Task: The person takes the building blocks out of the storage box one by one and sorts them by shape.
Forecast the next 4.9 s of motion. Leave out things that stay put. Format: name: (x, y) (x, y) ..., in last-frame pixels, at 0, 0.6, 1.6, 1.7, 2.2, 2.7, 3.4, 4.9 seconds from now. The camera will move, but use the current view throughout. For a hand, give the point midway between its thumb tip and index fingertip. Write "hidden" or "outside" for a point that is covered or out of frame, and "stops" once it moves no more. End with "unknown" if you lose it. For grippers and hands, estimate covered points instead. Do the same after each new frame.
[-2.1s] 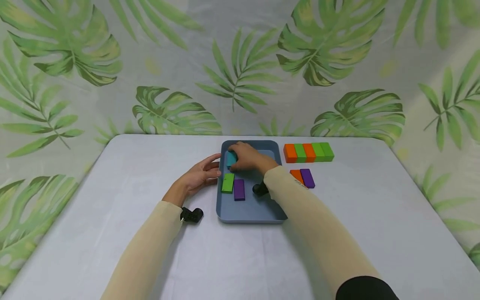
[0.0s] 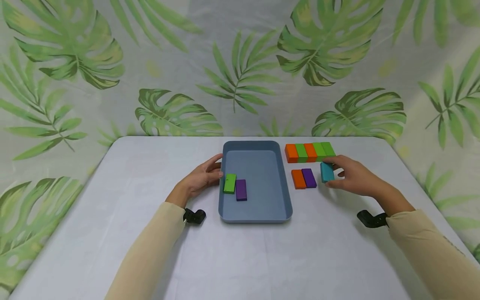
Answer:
right hand: (326, 172) (325, 176) (318, 176) (319, 176) (318, 176) (320, 167) (275, 162) (230, 182)

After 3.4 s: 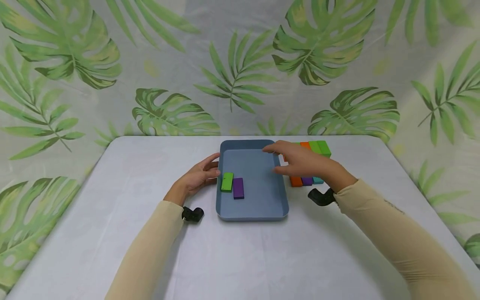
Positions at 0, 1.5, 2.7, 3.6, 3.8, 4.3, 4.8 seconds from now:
flat green block: (227, 182) (227, 181) (251, 173) (315, 169) (321, 168) (333, 168) (332, 170)
right hand: (271, 160) (227, 181) (250, 174) (313, 170) (319, 169) (331, 168) (331, 171)

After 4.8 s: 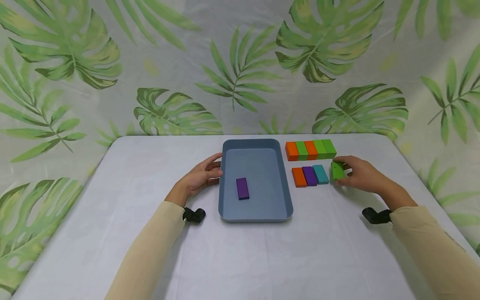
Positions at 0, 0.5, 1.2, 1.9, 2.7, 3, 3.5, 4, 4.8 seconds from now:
right hand: (336, 171) (333, 172) (330, 172) (329, 168) (300, 160) (260, 161) (241, 175) (239, 185) (242, 186)

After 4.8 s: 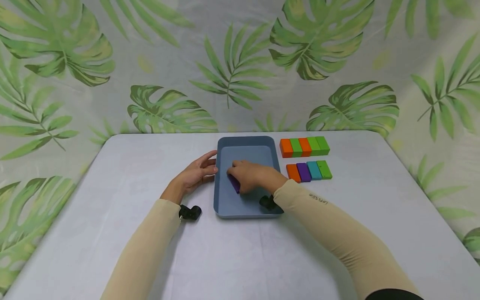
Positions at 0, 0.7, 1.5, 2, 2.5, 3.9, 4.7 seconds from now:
flat dark purple block: (234, 182) (254, 164) (333, 166) (349, 168) (342, 170) (334, 168) (334, 168)
right hand: (237, 183) (254, 165) (331, 167) (348, 168) (342, 171) (341, 163) (349, 161)

